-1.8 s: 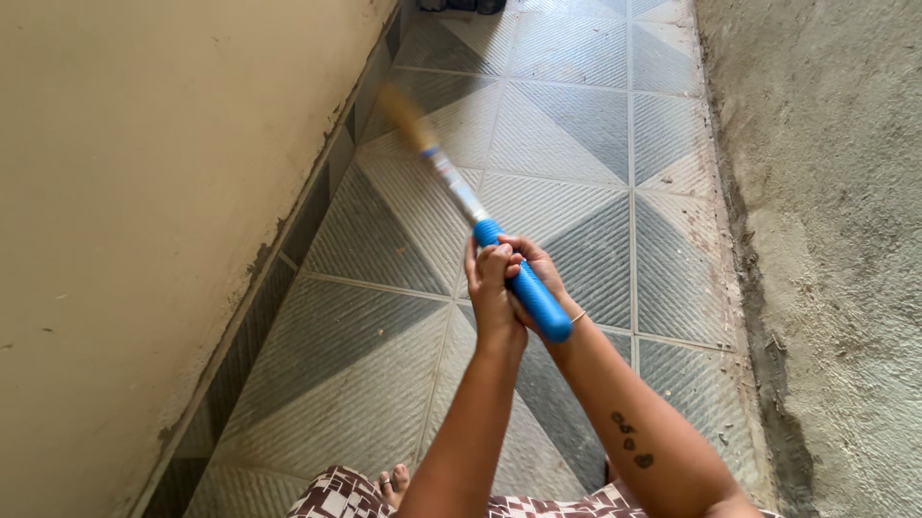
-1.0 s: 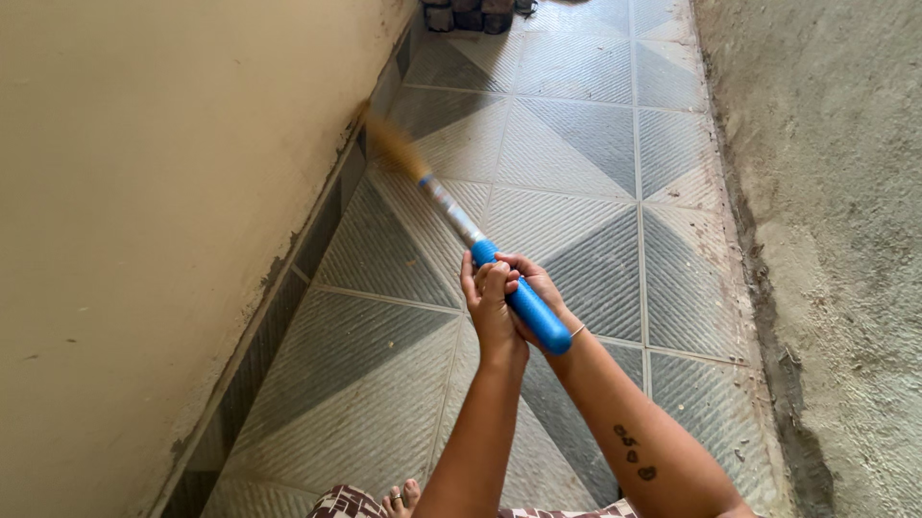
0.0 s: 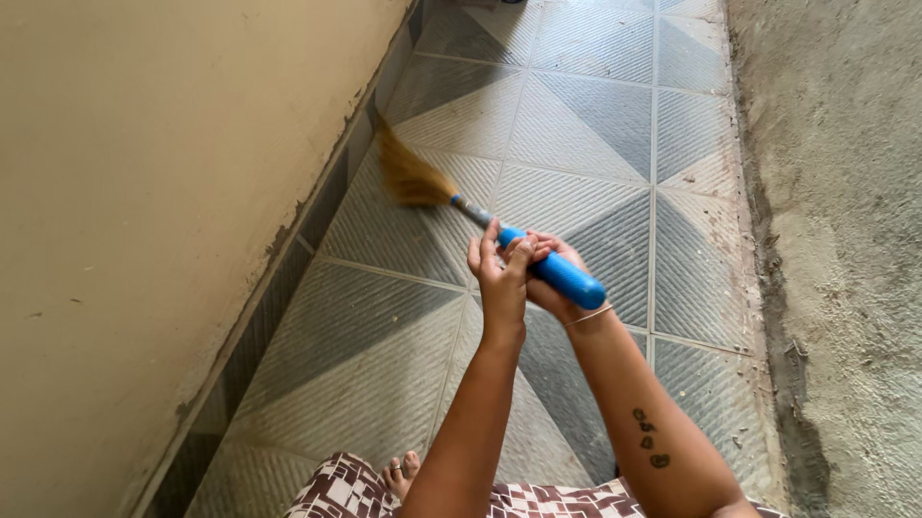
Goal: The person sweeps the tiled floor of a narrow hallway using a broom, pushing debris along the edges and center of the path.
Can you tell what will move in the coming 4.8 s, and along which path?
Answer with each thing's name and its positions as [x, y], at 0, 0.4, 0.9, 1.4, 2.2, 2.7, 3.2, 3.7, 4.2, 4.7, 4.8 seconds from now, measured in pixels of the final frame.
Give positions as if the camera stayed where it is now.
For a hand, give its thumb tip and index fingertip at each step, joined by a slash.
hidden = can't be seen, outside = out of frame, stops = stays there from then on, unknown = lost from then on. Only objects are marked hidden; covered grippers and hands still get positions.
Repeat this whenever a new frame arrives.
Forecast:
grass broom with blue handle: [481, 217] [584, 162] [607, 232] [578, 134] [588, 328] [645, 241] [599, 341] [657, 272] [631, 243] [625, 249] [616, 254]
left hand: [521, 237]/[497, 218] [508, 233]/[505, 210] [492, 233]/[528, 225] [494, 227]/[498, 211] [481, 281]/[438, 314] [487, 274]/[468, 269] [481, 278]/[473, 270] [508, 273]/[510, 263] [547, 271]/[562, 269] [557, 270]/[573, 267] [546, 265]/[565, 260]
right hand: [531, 229]/[526, 238] [559, 217]/[555, 227] [552, 237]/[547, 243] [554, 269]/[550, 238] [577, 340]/[588, 327] [638, 251]/[663, 270] [580, 344]/[595, 349] [670, 261]/[640, 275] [647, 233]/[619, 243] [639, 239]/[608, 248] [632, 243]/[605, 250]

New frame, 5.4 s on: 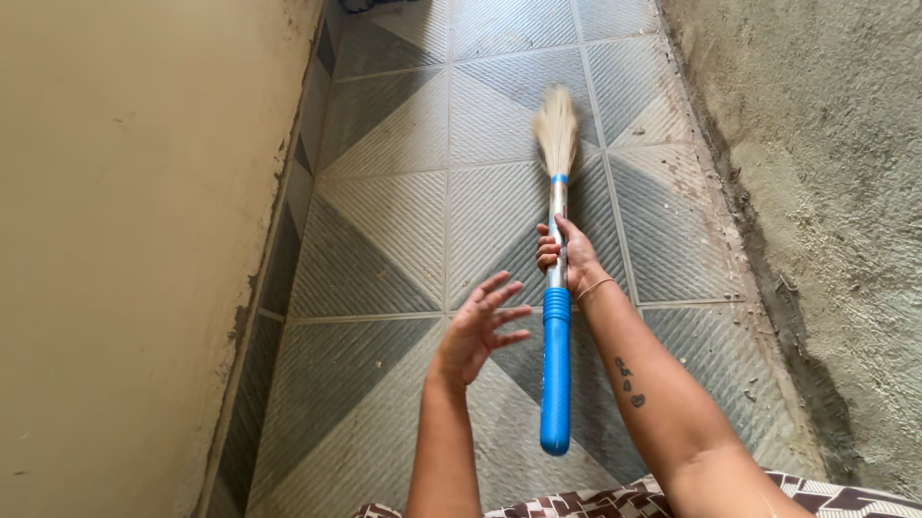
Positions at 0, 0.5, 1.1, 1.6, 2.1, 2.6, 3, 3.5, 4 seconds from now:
grass broom with blue handle: [558, 230] [555, 219] [545, 174] [592, 123] [590, 116] [575, 114] [551, 144] [511, 246] [513, 125]
left hand: [494, 296]/[507, 276] [517, 307]/[519, 259] [499, 255]/[494, 228] [442, 205]/[442, 194] [471, 179]/[470, 169] [467, 167]/[470, 160] [440, 161]/[444, 153] [376, 172]/[378, 163] [422, 164]/[424, 159]
right hand: [559, 215]/[544, 228] [549, 204]/[547, 213] [523, 201]/[539, 190] [567, 132]/[573, 132] [582, 118]/[583, 124] [578, 134]/[576, 137] [550, 165]/[554, 159] [525, 264]/[507, 240] [507, 145]/[518, 127]

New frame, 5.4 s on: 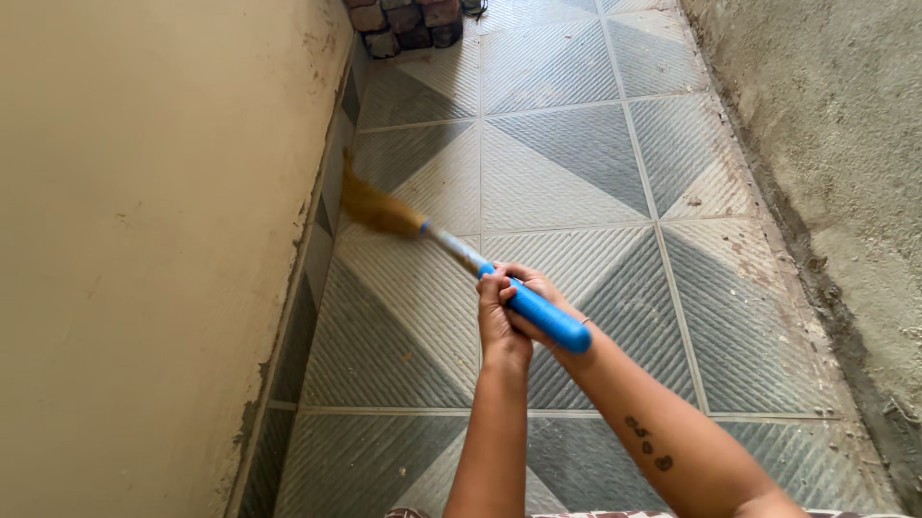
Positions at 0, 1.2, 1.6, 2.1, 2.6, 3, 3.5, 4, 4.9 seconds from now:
grass broom with blue handle: [461, 250] [453, 207] [495, 221] [436, 259] [494, 198] [453, 245] [492, 191] [473, 221] [485, 223]
left hand: [487, 267]/[493, 267] [488, 269]/[466, 249] [484, 272]/[483, 249] [475, 284]/[462, 267] [477, 272]/[477, 238] [485, 275]/[473, 254] [487, 277]/[480, 239] [481, 265]/[475, 237] [443, 265]/[432, 236]
right hand: [500, 262]/[488, 272] [490, 251]/[475, 242] [491, 259]/[491, 246] [480, 265]/[475, 280] [487, 259]/[489, 235] [494, 258]/[489, 270] [495, 252]/[498, 227] [493, 250]/[487, 257] [552, 222]/[545, 228]

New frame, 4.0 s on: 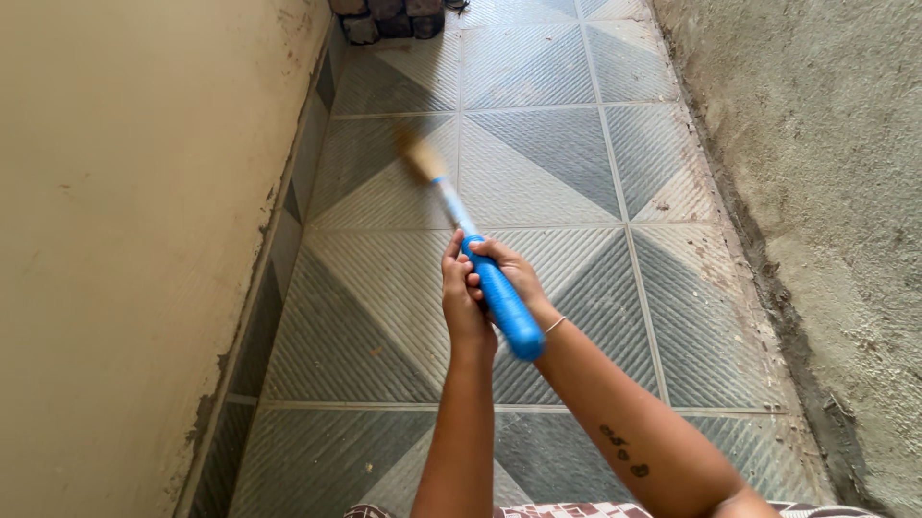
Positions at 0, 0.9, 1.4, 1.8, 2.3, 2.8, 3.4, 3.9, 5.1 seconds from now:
grass broom with blue handle: [457, 213] [470, 216] [423, 203] [480, 206] [470, 186] [528, 184] [449, 235] [491, 180] [446, 238]
left hand: [462, 259]/[458, 230] [425, 255]/[415, 225] [451, 258]/[444, 229] [520, 266]/[511, 234] [583, 287]/[586, 258] [575, 278]/[569, 281] [472, 248]/[485, 245] [483, 251]/[489, 248] [474, 250]/[468, 241]
right hand: [476, 244]/[469, 250] [537, 219]/[529, 225] [459, 271]/[452, 265] [520, 223]/[512, 233] [499, 225]/[498, 235] [526, 212]/[526, 225] [525, 227]/[521, 232] [496, 245]/[498, 216] [522, 229]/[526, 235]

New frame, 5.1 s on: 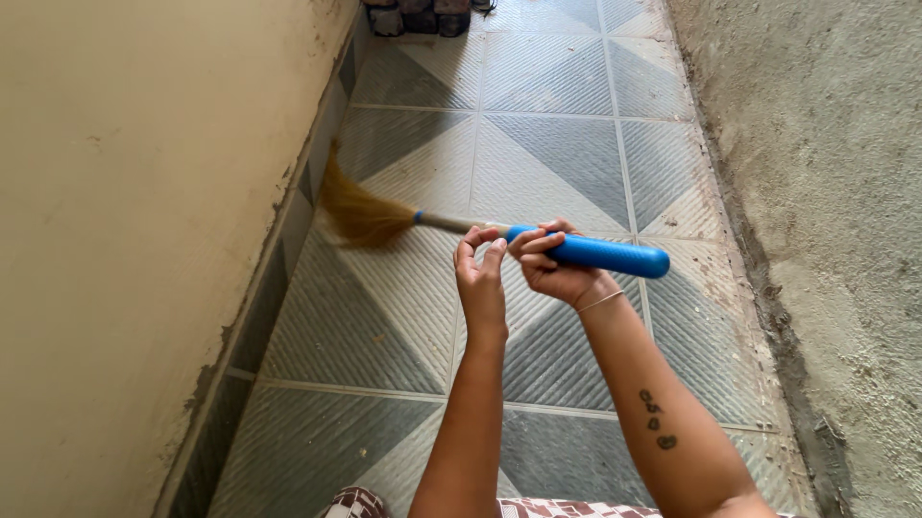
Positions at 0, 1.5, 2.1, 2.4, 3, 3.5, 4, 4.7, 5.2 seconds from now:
grass broom with blue handle: [470, 227] [464, 205] [562, 165] [466, 222] [535, 132] [495, 270] [596, 311] [453, 290] [588, 206]
left hand: [498, 242]/[492, 232] [506, 244]/[503, 234] [508, 242]/[506, 236] [508, 243]/[505, 236] [504, 234]/[497, 222] [511, 261]/[493, 257] [516, 286]/[482, 287] [449, 280]/[454, 278] [498, 283]/[499, 272]
right hand: [547, 226]/[549, 232] [526, 242]/[524, 249] [554, 230]/[556, 220] [552, 229]/[549, 236] [556, 240]/[552, 187] [523, 298]/[530, 281] [600, 329]/[625, 326] [499, 318]/[478, 284] [592, 245]/[581, 234]

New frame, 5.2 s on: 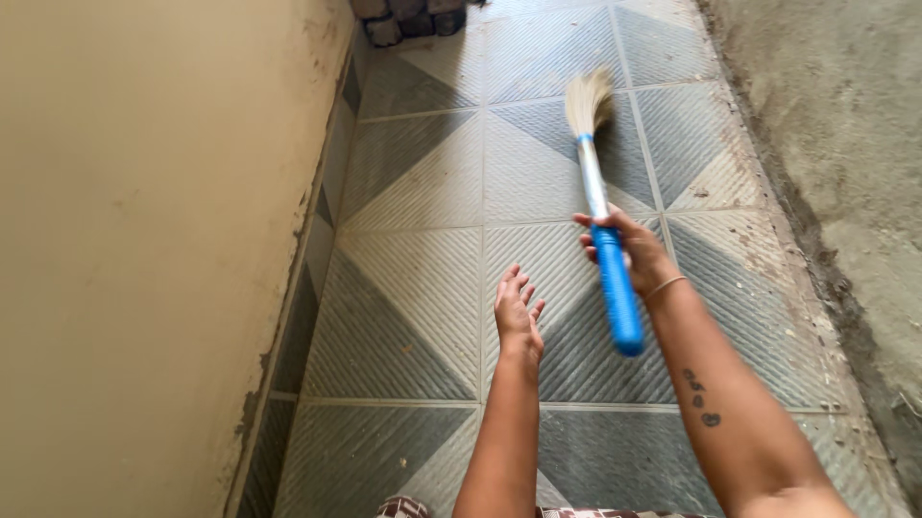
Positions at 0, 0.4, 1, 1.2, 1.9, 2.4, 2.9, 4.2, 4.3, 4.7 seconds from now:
grass broom with blue handle: [594, 184] [490, 236] [539, 187] [478, 238] [471, 211] [550, 180] [463, 243] [456, 223] [455, 242] [457, 230]
left hand: [514, 276]/[515, 265] [490, 268]/[505, 259] [499, 265]/[495, 252] [489, 265]/[486, 254] [476, 258]/[493, 255] [544, 262]/[548, 239] [514, 256]/[502, 246] [533, 272]/[503, 259] [534, 271]/[500, 263] [525, 270]/[504, 270]
right hand: [603, 223]/[592, 214] [521, 262]/[507, 263] [543, 238]/[544, 239] [516, 249]/[505, 259] [499, 244]/[495, 260] [561, 200]/[556, 209] [509, 236]/[505, 247] [509, 243]/[509, 258] [508, 248]/[508, 261] [504, 261]/[491, 252]

